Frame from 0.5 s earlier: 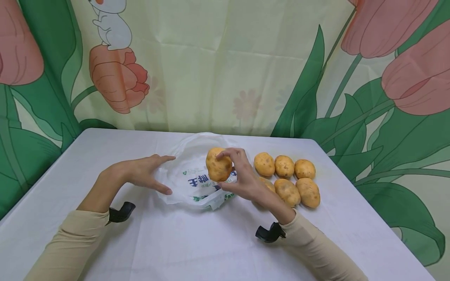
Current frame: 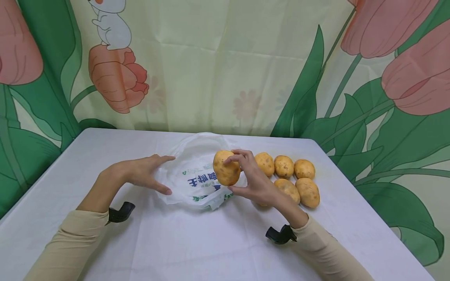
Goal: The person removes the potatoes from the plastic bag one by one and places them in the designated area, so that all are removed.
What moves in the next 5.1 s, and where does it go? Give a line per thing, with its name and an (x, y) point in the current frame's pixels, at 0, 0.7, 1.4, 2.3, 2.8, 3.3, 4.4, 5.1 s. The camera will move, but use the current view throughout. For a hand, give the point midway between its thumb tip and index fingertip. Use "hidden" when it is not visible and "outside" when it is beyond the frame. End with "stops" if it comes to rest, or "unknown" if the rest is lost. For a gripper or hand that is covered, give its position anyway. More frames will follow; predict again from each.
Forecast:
large yellow potato: (226, 168) (247, 169) (270, 169) (288, 172) (300, 174) (311, 174) (335, 184) (333, 193)
right hand: (229, 177) (250, 178) (274, 179) (292, 181) (303, 183) (315, 183) (338, 190) (336, 199)

